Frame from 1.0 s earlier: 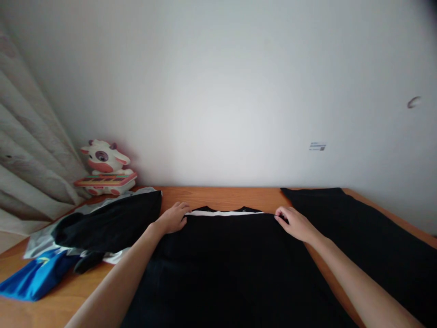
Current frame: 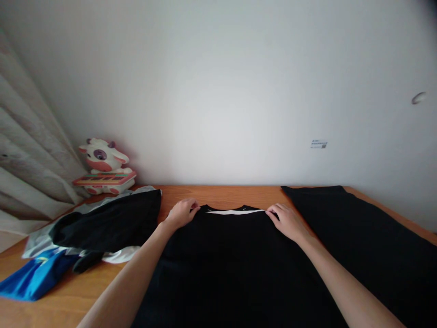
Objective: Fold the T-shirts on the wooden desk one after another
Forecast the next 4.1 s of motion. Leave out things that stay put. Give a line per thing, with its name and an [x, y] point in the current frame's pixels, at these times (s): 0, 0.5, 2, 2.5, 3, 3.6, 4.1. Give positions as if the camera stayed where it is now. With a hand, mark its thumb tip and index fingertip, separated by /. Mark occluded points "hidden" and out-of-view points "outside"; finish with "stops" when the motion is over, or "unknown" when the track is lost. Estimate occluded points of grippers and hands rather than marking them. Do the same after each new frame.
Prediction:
left hand: [198, 209]/[197, 210] [185, 212]/[181, 213] [209, 222]/[205, 212] [197, 215]/[200, 209] [196, 222]/[203, 217] [221, 241]/[225, 230] [209, 257]/[211, 239]
right hand: [268, 212]/[268, 216] [275, 212]/[276, 213] [247, 222]/[248, 210] [253, 218]/[259, 210] [259, 212]/[256, 210] [228, 242]/[226, 228] [231, 240]/[231, 229]

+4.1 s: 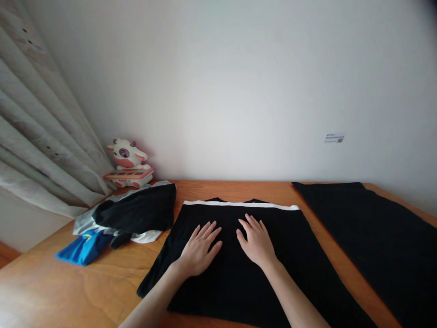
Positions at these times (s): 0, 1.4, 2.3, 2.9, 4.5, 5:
left hand: [219, 244]/[221, 229] [195, 216]/[193, 210] [188, 290]/[190, 263] [184, 322]/[173, 280] [193, 301]/[201, 285] [260, 245]/[257, 229]
right hand: [239, 230]/[239, 221] [281, 219]/[289, 210] [288, 220]/[288, 218] [159, 277]/[162, 257] [230, 229]/[230, 220] [268, 212]/[254, 209]

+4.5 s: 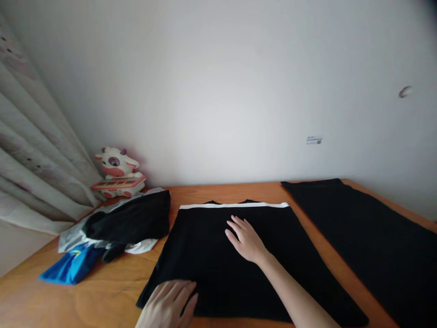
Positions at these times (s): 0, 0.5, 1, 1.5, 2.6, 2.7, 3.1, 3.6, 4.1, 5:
black T-shirt with white hem: [236, 255] [236, 255] [236, 255] [236, 255] [236, 255] [236, 255] [237, 256] [236, 276] [246, 272] [420, 244]
left hand: [194, 303]/[201, 286] [255, 242]/[251, 227] [212, 222]/[206, 211] [211, 222]/[206, 212] [195, 216]/[189, 214] [195, 216]/[190, 214] [193, 217]/[192, 216] [188, 235]/[189, 231] [203, 221]/[202, 220] [420, 298]/[400, 267]
right hand: [226, 230]/[226, 221] [261, 210]/[248, 208] [252, 213]/[242, 212] [238, 223]/[240, 213] [268, 218]/[276, 208] [268, 218]/[274, 209] [273, 219]/[272, 219] [283, 241]/[280, 241] [305, 261]/[297, 253] outside

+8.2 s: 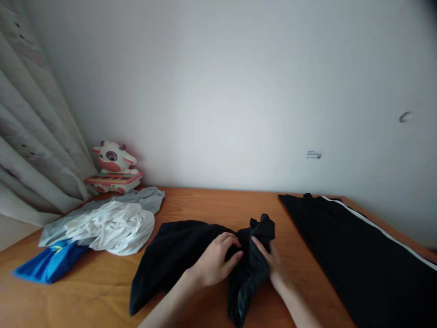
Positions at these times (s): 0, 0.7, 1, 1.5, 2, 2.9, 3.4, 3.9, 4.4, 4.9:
black T-shirt with gray print: [201, 248] [219, 242] [218, 240] [215, 233] [216, 256] [226, 244] [220, 245] [222, 235] [229, 244] [232, 257]
left hand: [243, 253]/[243, 250] [219, 232]/[220, 235] [214, 229]/[216, 224] [206, 222]/[210, 222] [234, 250]/[227, 244] unknown
right hand: [257, 236]/[251, 230] [254, 240]/[252, 225] [245, 246]/[246, 238] [264, 231]/[262, 238] [246, 242]/[244, 254] [296, 231]/[283, 234] [249, 244]/[258, 235] [269, 232]/[270, 228] [279, 232]/[284, 230] [253, 249]/[252, 235]

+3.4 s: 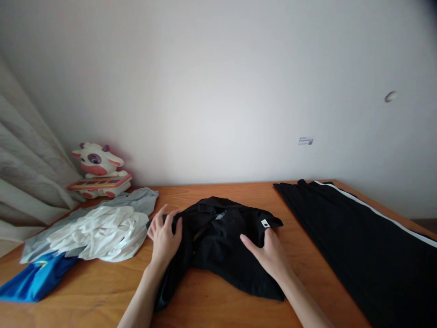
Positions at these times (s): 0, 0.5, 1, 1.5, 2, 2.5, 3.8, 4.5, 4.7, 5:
black T-shirt with gray print: [217, 240] [218, 229] [226, 238] [230, 250] [226, 269] [227, 268] [224, 270] [226, 260] [225, 266] [225, 260]
left hand: [179, 222]/[177, 210] [173, 216]/[172, 213] [217, 250]/[216, 225] [247, 286]/[238, 268] [221, 245]/[210, 221] [218, 234]/[224, 238] [215, 232]/[215, 229] [209, 227]/[203, 213] [223, 235]/[211, 194] [218, 223]/[226, 213]
right hand: [246, 235]/[256, 225] [265, 221]/[267, 217] [275, 220]/[281, 217] [251, 239]/[250, 226] [248, 245]/[237, 247] [242, 239]/[247, 235] [236, 233]/[237, 231] [227, 200]/[216, 202] [216, 213]/[211, 218] [225, 202]/[219, 203]

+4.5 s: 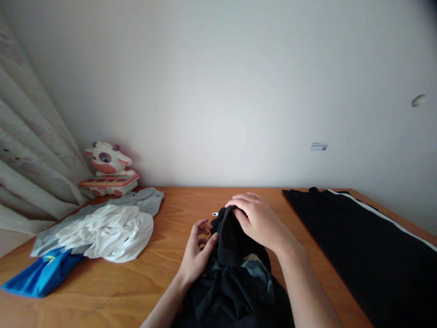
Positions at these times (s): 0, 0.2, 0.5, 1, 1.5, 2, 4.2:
black T-shirt with gray print: [234, 273] [233, 281] [233, 274] [233, 273] [234, 272] [236, 275] [233, 245]
left hand: [215, 234]/[209, 219] [231, 245]/[219, 200] [225, 231]/[234, 221] [232, 225]/[237, 209] [227, 206]/[229, 212] [245, 238]/[239, 228] [172, 191]/[170, 188]
right hand: [236, 207]/[224, 209] [224, 220]/[219, 225] [234, 209]/[227, 210] [247, 195]/[249, 203] [252, 197]/[251, 201] [244, 196]/[243, 203] unknown

